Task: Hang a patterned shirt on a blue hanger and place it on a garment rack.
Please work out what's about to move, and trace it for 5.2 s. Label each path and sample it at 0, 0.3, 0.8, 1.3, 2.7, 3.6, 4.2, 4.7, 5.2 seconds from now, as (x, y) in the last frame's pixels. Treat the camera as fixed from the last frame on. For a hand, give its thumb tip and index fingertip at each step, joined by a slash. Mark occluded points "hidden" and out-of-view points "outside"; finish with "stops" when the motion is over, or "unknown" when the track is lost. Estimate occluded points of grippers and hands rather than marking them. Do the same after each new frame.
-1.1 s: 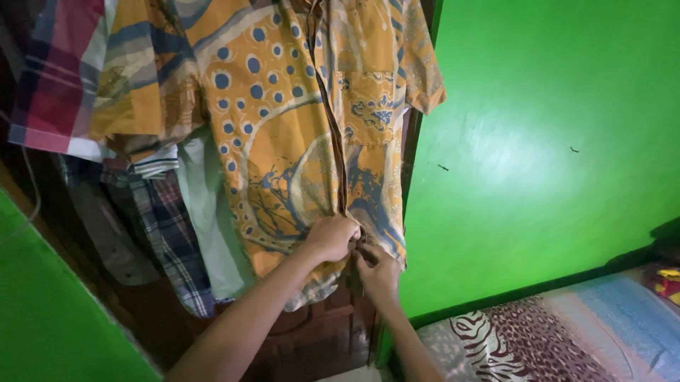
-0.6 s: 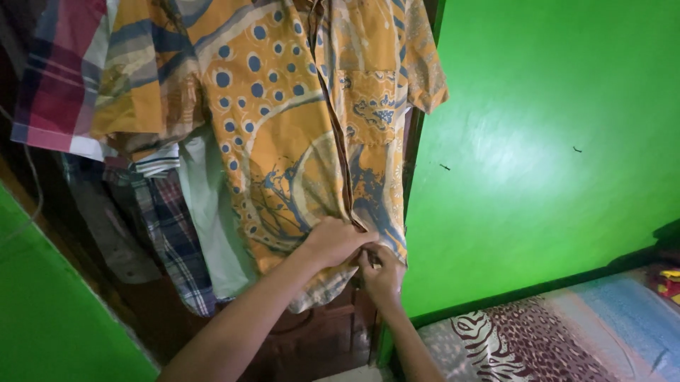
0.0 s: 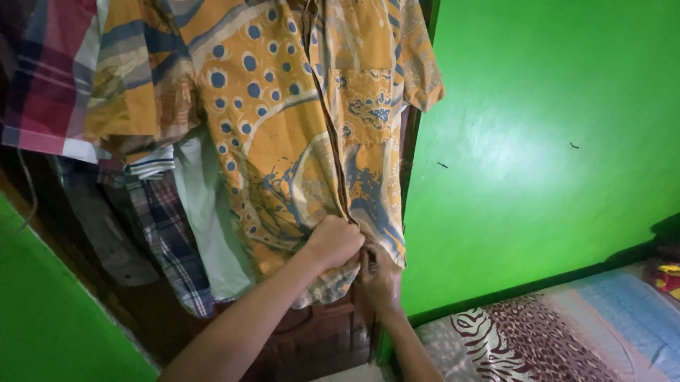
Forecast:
orange patterned shirt: (308, 131) (310, 133) (316, 129) (331, 131) (362, 121) (342, 116) (346, 118) (303, 117) (312, 112)
left hand: (353, 243)/(347, 247) (350, 247)/(346, 247) (338, 255)/(362, 243) (249, 99)/(237, 78) outside (168, 14)/(144, 14) (285, 137)/(258, 149) (190, 138)/(184, 137) (253, 221)/(247, 226)
right hand: (363, 252)/(368, 247) (363, 252)/(368, 242) (365, 253)/(371, 240) (378, 220)/(379, 214) outside (473, 36)/(473, 39) (409, 131)/(413, 128) (394, 139)/(397, 144) (399, 192)/(400, 198)

